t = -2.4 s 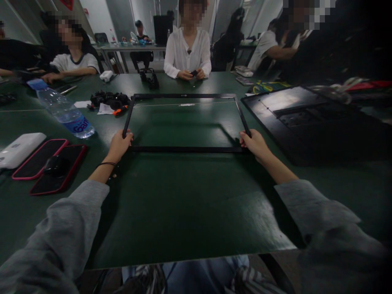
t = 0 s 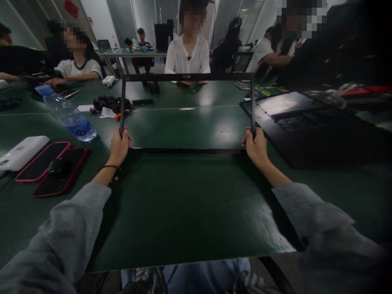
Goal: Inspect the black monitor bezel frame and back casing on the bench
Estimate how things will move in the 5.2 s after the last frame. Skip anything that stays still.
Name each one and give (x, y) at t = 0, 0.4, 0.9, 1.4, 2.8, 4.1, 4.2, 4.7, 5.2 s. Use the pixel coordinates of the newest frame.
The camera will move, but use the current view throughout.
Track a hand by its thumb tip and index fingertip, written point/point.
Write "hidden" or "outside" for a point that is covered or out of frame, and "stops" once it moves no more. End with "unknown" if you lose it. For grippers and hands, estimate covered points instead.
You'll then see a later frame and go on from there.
black monitor bezel frame: (187, 114) (190, 99) (190, 99) (190, 100) (187, 111) stops
right hand: (245, 130)/(246, 130) (260, 127)/(259, 122) (262, 127)/(261, 121) (261, 128)/(260, 122) (249, 128)/(248, 127) (248, 129)/(246, 128) stops

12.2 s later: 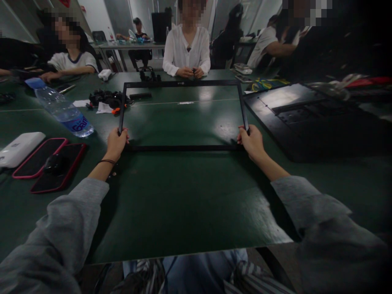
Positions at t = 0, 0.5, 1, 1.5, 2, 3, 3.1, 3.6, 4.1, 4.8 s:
black monitor bezel frame: (183, 115) (183, 116) (183, 116) (183, 116) (183, 117) (184, 113) (185, 106) (189, 87) (188, 79) (188, 78)
left hand: (127, 132)/(127, 131) (127, 132)/(127, 131) (127, 133)/(128, 131) (127, 133)/(127, 131) (128, 133)/(128, 131) (125, 127)/(126, 129) (123, 124)/(124, 127) (118, 121)/(118, 124) (111, 121)/(112, 122) (110, 121)/(111, 123)
right hand: (238, 128)/(239, 129) (238, 128)/(239, 128) (238, 128)/(239, 129) (238, 128)/(239, 129) (239, 128)/(239, 129) (241, 125)/(241, 125) (245, 122)/(245, 121) (257, 119)/(262, 109) (256, 118)/(263, 108) (256, 118)/(259, 110)

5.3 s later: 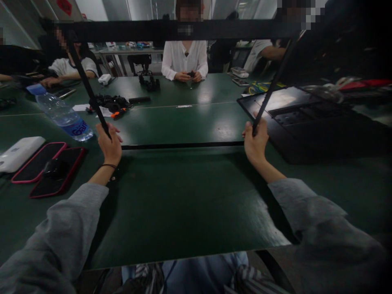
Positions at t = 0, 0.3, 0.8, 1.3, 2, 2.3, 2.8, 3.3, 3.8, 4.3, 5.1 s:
black monitor bezel frame: (184, 88) (184, 92) (183, 101) (182, 110) (182, 112) (182, 114) (181, 116) (181, 119) (181, 119) (183, 103) (182, 121)
left hand: (110, 125)/(112, 127) (111, 125)/(113, 127) (115, 125)/(116, 128) (121, 128)/(121, 131) (122, 128)/(123, 131) (122, 129)/(124, 132) (123, 130)/(125, 133) (125, 132)/(126, 135) (125, 131)/(126, 135) (121, 127)/(122, 129) (127, 133)/(128, 138)
right hand: (249, 122)/(251, 115) (248, 123)/(249, 115) (243, 124)/(244, 120) (240, 126)/(240, 126) (239, 127)/(240, 127) (239, 128)/(239, 128) (238, 129)/(238, 130) (237, 131)/(237, 132) (237, 129)/(238, 131) (247, 124)/(246, 120) (238, 132)/(241, 127)

